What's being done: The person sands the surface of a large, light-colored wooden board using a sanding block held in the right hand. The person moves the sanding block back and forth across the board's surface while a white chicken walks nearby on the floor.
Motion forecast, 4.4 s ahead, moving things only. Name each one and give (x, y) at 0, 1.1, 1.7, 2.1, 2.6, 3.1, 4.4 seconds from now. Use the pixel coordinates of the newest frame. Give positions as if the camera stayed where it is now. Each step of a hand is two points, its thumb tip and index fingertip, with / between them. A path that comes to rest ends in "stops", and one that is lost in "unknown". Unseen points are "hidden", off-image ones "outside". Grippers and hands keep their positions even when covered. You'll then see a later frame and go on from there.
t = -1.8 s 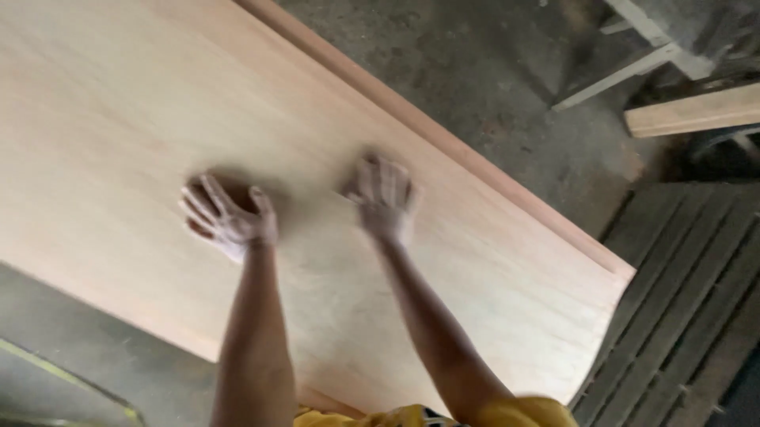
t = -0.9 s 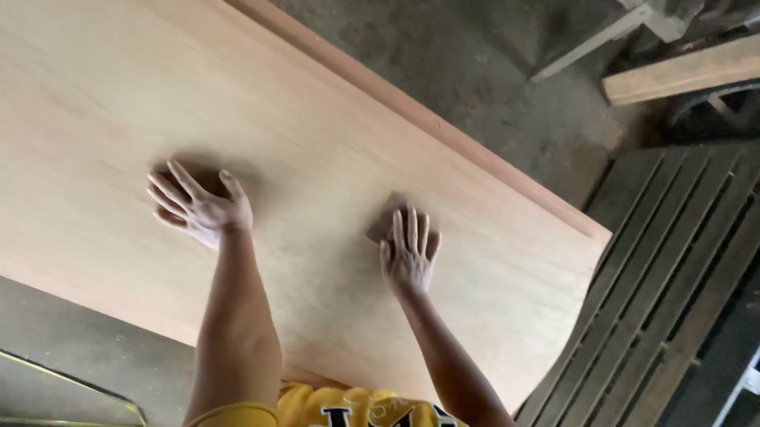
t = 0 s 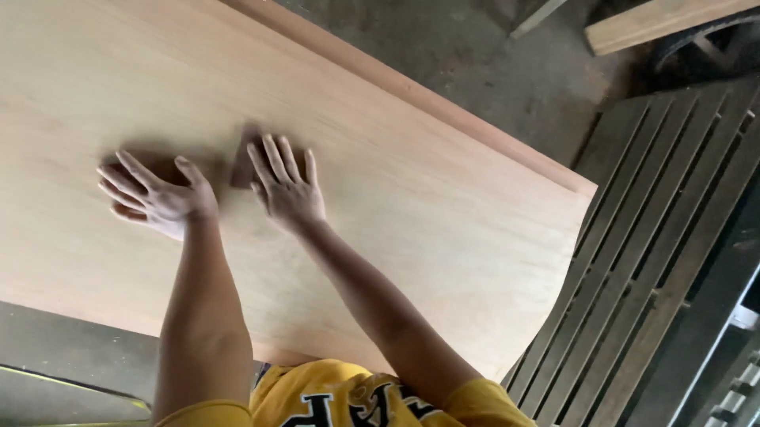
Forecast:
folded reddish-brown sandpaper: (248, 159) (267, 203) (200, 164) (254, 211) (254, 196) (319, 236) (169, 176)
left hand: (181, 157)/(119, 154) (193, 165)/(126, 156) (101, 239)/(60, 261) (95, 246)/(55, 277) (86, 254)/(53, 286) (87, 246)/(49, 280) (85, 243)/(51, 273)
right hand: (259, 191)/(258, 152) (275, 227)/(275, 193) (210, 199)/(206, 161) (252, 233)/(258, 198) (257, 220)/(257, 183) (317, 249)/(326, 216) (183, 205)/(170, 167)

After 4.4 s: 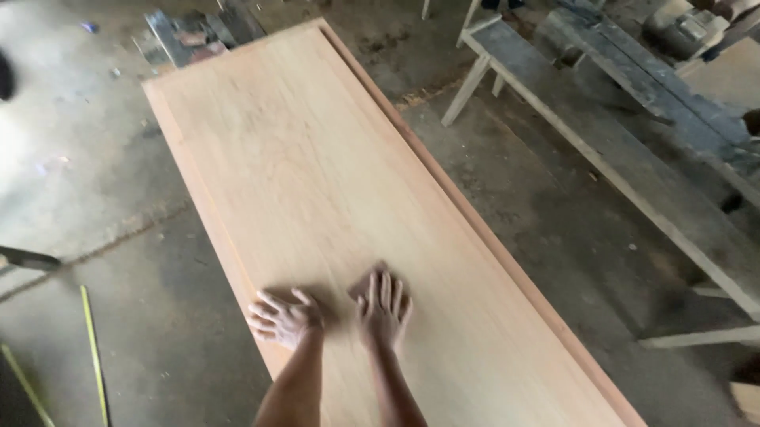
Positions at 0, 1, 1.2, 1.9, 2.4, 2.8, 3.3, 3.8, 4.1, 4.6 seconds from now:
folded reddish-brown sandpaper: (369, 283) (380, 289) (389, 354) (356, 291) (363, 348) (329, 278) (309, 267) (336, 280) (321, 251) (307, 258)
left hand: (293, 290)/(258, 294) (295, 288)/(259, 292) (298, 292)/(262, 297) (304, 284)/(271, 283) (375, 392)/(372, 349) (356, 313)/(332, 273) (344, 304)/(317, 266) (373, 319)/(347, 276) (362, 282)/(335, 248) (346, 289)/(321, 256)
right hand: (359, 305)/(374, 279) (375, 311)/(392, 287) (381, 370)/(397, 343) (454, 321)/(475, 306) stops

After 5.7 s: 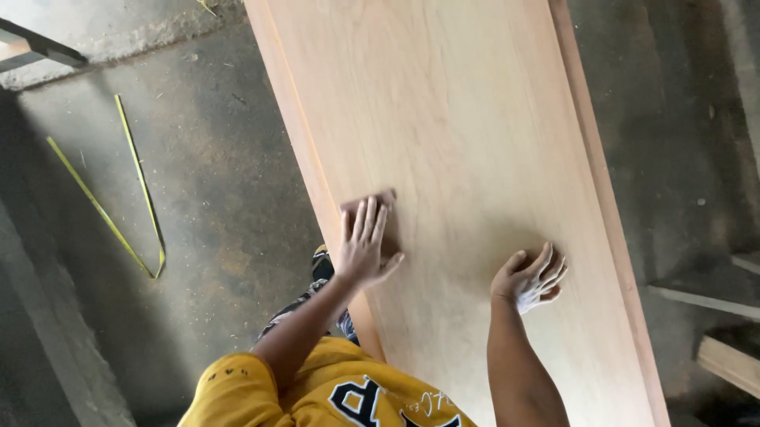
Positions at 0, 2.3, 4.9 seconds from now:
folded reddish-brown sandpaper: (368, 206) (457, 108) hidden
left hand: (400, 249)/(382, 201) (383, 101)/(346, 71) unknown
right hand: (522, 254)/(549, 244) (384, 188)/(398, 160) (513, 222)/(535, 220)

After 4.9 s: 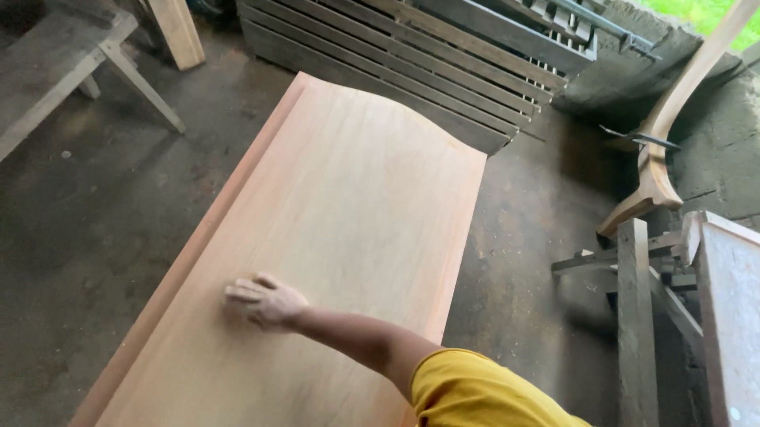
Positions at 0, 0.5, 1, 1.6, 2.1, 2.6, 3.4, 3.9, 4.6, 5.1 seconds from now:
right hand: (244, 329)/(225, 315) outside (215, 366)/(199, 353) outside outside outside (248, 305)/(242, 283) stops

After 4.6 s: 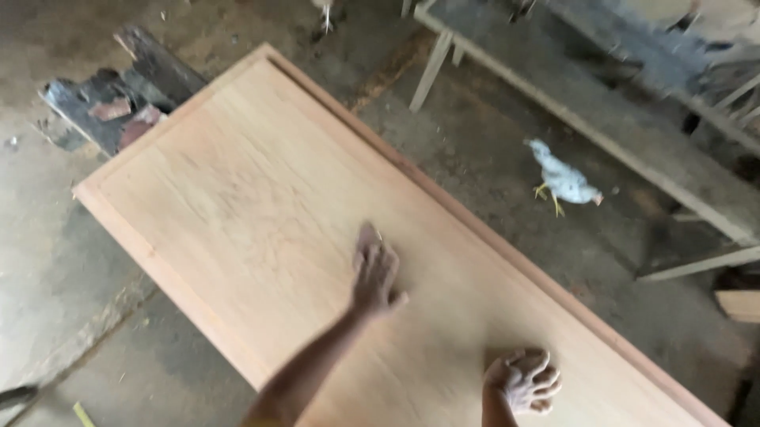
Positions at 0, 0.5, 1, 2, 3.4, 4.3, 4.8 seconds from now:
folded reddish-brown sandpaper: (369, 242) (375, 243) (344, 203) (402, 253) (474, 266) (500, 277) (490, 294)
left hand: (406, 287)/(394, 250) (398, 251)/(371, 227) (361, 214)/(354, 192) (429, 281)/(417, 246) (482, 291)/(490, 265) (513, 313)/(523, 277) (497, 329)/(514, 295)

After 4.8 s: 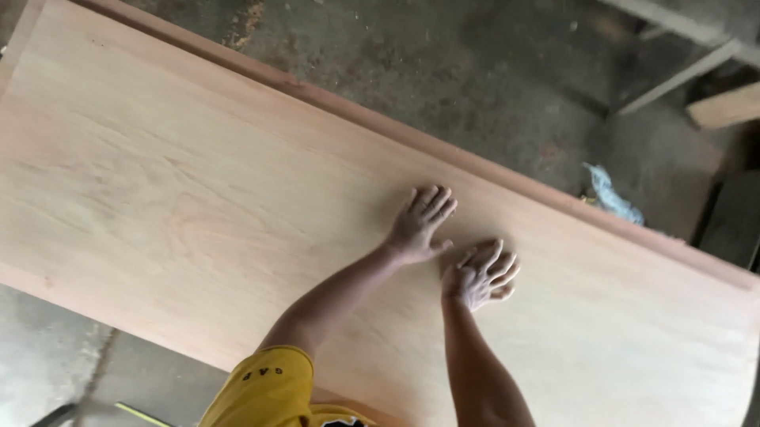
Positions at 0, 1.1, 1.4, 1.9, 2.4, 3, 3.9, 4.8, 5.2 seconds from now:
folded reddish-brown sandpaper: (430, 204) (380, 236) (366, 245) (365, 254) (364, 263) (330, 236) hidden hidden (253, 221)
left hand: (445, 238)/(453, 199) (358, 202)/(354, 172) (381, 271)/(385, 232) (395, 279)/(395, 240) (383, 285)/(377, 247) (360, 261)/(347, 221) (363, 283)/(352, 246) (325, 261)/(304, 227) (294, 232)/(264, 205)

